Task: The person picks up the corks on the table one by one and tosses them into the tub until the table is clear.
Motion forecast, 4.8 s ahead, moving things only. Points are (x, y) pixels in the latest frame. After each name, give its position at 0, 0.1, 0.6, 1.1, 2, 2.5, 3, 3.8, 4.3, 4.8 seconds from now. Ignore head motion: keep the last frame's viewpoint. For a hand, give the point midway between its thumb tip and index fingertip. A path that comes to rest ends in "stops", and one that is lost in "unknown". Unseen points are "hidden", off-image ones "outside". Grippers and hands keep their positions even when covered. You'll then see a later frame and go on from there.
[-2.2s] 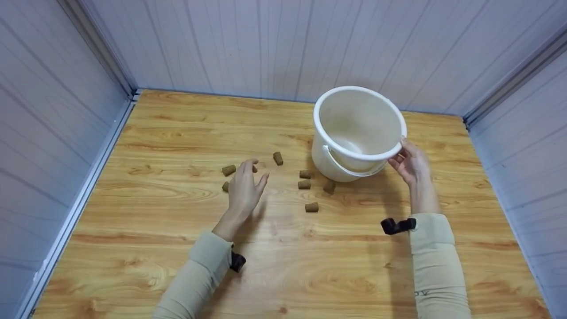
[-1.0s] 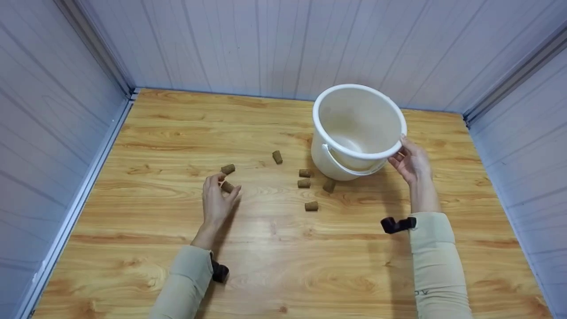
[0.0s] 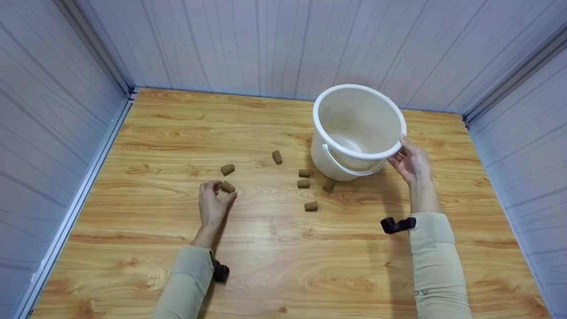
brown cork: (228, 187) (228, 187) (227, 187) (227, 187) (243, 181) (256, 176) (276, 166) (303, 151) (322, 134) (346, 125)
left hand: (226, 186) (227, 186) (225, 186) (225, 186) (241, 181) (255, 177) (275, 166) (301, 150) (320, 133) (344, 126)

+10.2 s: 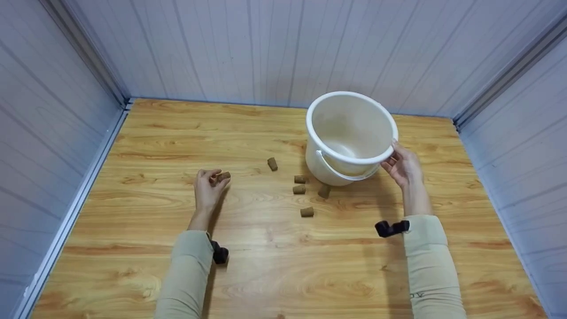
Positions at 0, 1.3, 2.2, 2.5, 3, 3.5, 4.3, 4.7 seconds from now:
brown cork: (223, 177) (221, 174) (224, 172) (231, 168) (244, 161) (258, 155) (287, 148) (304, 143)
left hand: (222, 174) (216, 175) (220, 174) (228, 171) (240, 164) (254, 157) (282, 149) (300, 145)

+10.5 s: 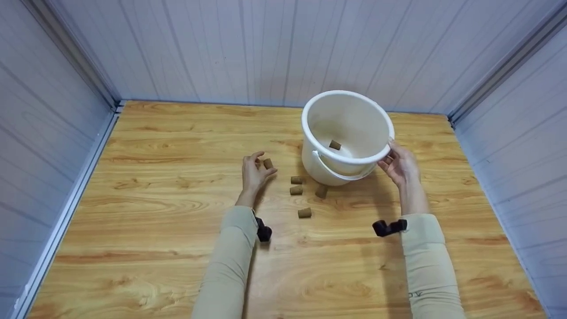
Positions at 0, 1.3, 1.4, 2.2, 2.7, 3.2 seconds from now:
brown cork: (268, 164) (268, 164) (268, 164) (274, 153) (282, 146) (300, 139)
left hand: (267, 159) (266, 161) (267, 161) (272, 151) (279, 144) (297, 138)

